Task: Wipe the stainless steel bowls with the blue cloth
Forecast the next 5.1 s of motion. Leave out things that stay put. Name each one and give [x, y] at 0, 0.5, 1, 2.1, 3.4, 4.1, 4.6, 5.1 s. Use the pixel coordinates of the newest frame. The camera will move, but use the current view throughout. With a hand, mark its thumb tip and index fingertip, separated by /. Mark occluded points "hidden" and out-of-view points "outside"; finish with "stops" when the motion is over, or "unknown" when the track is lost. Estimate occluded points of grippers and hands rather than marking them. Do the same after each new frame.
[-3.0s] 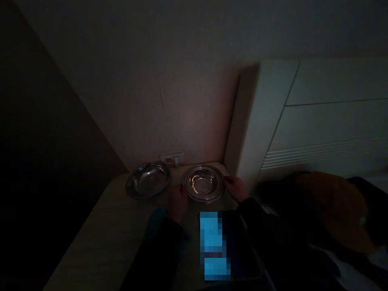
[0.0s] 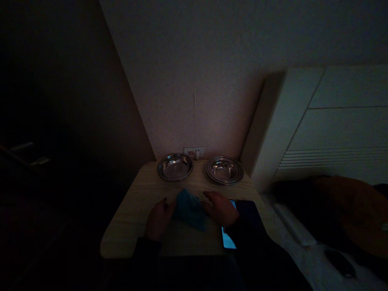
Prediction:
blue cloth: [190, 209] [172, 205] [160, 218] [157, 240] [173, 234] [170, 218] [170, 219] [182, 232]
left hand: [177, 202]/[173, 199] [161, 210]/[162, 203] [142, 217]/[153, 208] [147, 226]/[164, 227] [146, 249]/[150, 217] [145, 235]/[149, 227] [187, 242]/[187, 216] [159, 210]/[159, 204]
right hand: [203, 203]/[202, 194] [176, 211]/[176, 210] [160, 242]/[157, 230] [166, 211]/[165, 209] [191, 209]/[189, 191] [193, 214]/[184, 207] [180, 218]/[179, 201] [192, 203]/[187, 199]

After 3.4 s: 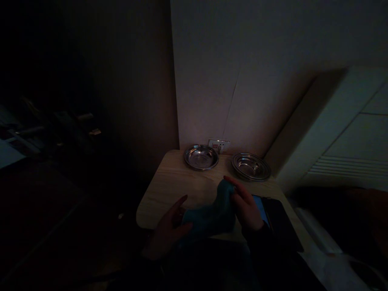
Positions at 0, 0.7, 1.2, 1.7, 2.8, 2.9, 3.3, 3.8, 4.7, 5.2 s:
blue cloth: [213, 214] [207, 200] [211, 200] [220, 214] [217, 184] [217, 183] [217, 181] [221, 186] [211, 181] [211, 181]
wide stainless steel bowl: [201, 158] [201, 158] [201, 158] [201, 158] [202, 157] [201, 156] [201, 155] [198, 156] [187, 176] [184, 178]
left hand: [191, 222]/[186, 197] [184, 211]/[186, 205] [234, 221]/[229, 199] [198, 190]/[193, 187] [190, 159]/[190, 160] [189, 158]/[190, 159] [188, 151]/[189, 150] [181, 154]/[180, 151] [172, 182]/[172, 177] [169, 189]/[168, 184]
right hand: [231, 194]/[226, 178] [230, 199]/[221, 192] [221, 200]/[217, 185] [230, 190]/[221, 185] [230, 179]/[235, 178] [230, 177]/[235, 175] [227, 176]/[232, 171] [231, 174]/[229, 170] [209, 172]/[208, 160] [205, 175]/[206, 163]

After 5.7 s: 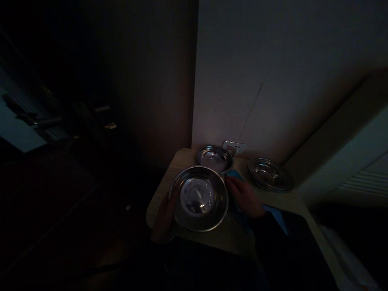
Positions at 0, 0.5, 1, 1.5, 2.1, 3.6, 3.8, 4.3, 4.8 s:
blue cloth: [235, 194] [237, 197] [207, 203] [199, 204] [208, 183] hidden [203, 176] [198, 173] [201, 178]
wide stainless steel bowl: [199, 198] [199, 206] [205, 205] [206, 202] [205, 202] [203, 168] [207, 168] stops
left hand: [176, 191]/[178, 188] [178, 196]/[182, 194] [182, 195]/[189, 196] [183, 194]/[189, 196] [182, 195]/[187, 194] [183, 181]/[184, 165] [186, 181]/[187, 165] [185, 175]/[182, 161] [187, 174]/[185, 159]
right hand: [228, 181]/[223, 178] [240, 191]/[238, 181] [214, 207]/[211, 205] [209, 206]/[199, 204] [215, 193]/[210, 191] [203, 179]/[198, 177] [209, 177]/[204, 170] [202, 178]/[196, 173] [204, 182]/[200, 179]

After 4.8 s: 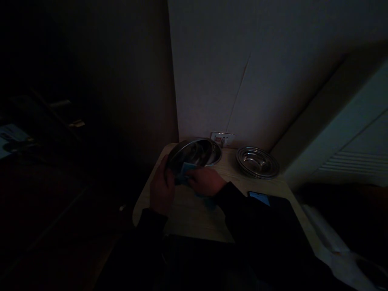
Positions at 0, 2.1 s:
blue cloth: [187, 173] [199, 177]
wide stainless steel bowl: [190, 159] [159, 155]
left hand: [170, 170]/[167, 154] [142, 163]/[144, 158]
right hand: [191, 176]/[187, 174] [196, 172]/[198, 168]

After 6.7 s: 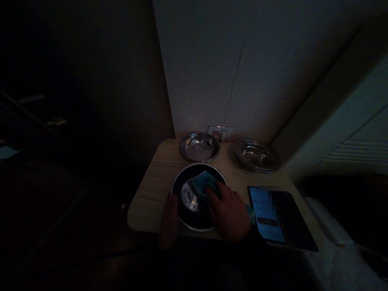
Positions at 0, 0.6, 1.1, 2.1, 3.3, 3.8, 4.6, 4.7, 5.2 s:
blue cloth: [205, 185] [203, 186] [197, 192] [213, 194] [219, 193] [219, 193] [210, 189] [215, 193] [215, 189]
left hand: [173, 195]/[177, 187] [175, 196]/[178, 189] [175, 196]/[179, 190] [175, 197]/[179, 191] [176, 195]/[183, 196] stops
right hand: [212, 202]/[207, 188] [211, 196]/[204, 187] [202, 190]/[204, 178] [190, 207]/[189, 208] [195, 211]/[193, 214] [193, 205]/[192, 206] [195, 199]/[193, 200] [195, 200]/[192, 201] [194, 199]/[191, 198]

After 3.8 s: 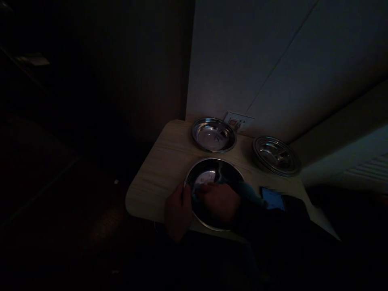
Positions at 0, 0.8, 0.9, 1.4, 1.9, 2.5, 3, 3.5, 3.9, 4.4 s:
blue cloth: [233, 190] [223, 184] [229, 189] [229, 185] [235, 183] [237, 182] [219, 190] [212, 189] [204, 193] [205, 177]
wide stainless steel bowl: [215, 194] [215, 191] [216, 196] [215, 191] [214, 189] [213, 186] [214, 189] [214, 193] [216, 196] [217, 195]
left hand: [188, 186]/[191, 185] [188, 188]/[193, 186] [187, 188]/[192, 185] [189, 187]/[194, 187] [188, 186]/[192, 185] [188, 184]/[191, 181] [187, 185]/[192, 184] [188, 182]/[192, 181] [191, 200]/[188, 189] [191, 195]/[190, 184]
right hand: [203, 199]/[200, 199] [205, 192]/[201, 192] [204, 193]/[200, 192] [204, 191]/[199, 189] [201, 186]/[198, 186] [197, 177]/[199, 179] [205, 203]/[201, 202] [206, 195]/[202, 193] [208, 190]/[200, 185] [191, 185]/[186, 180]

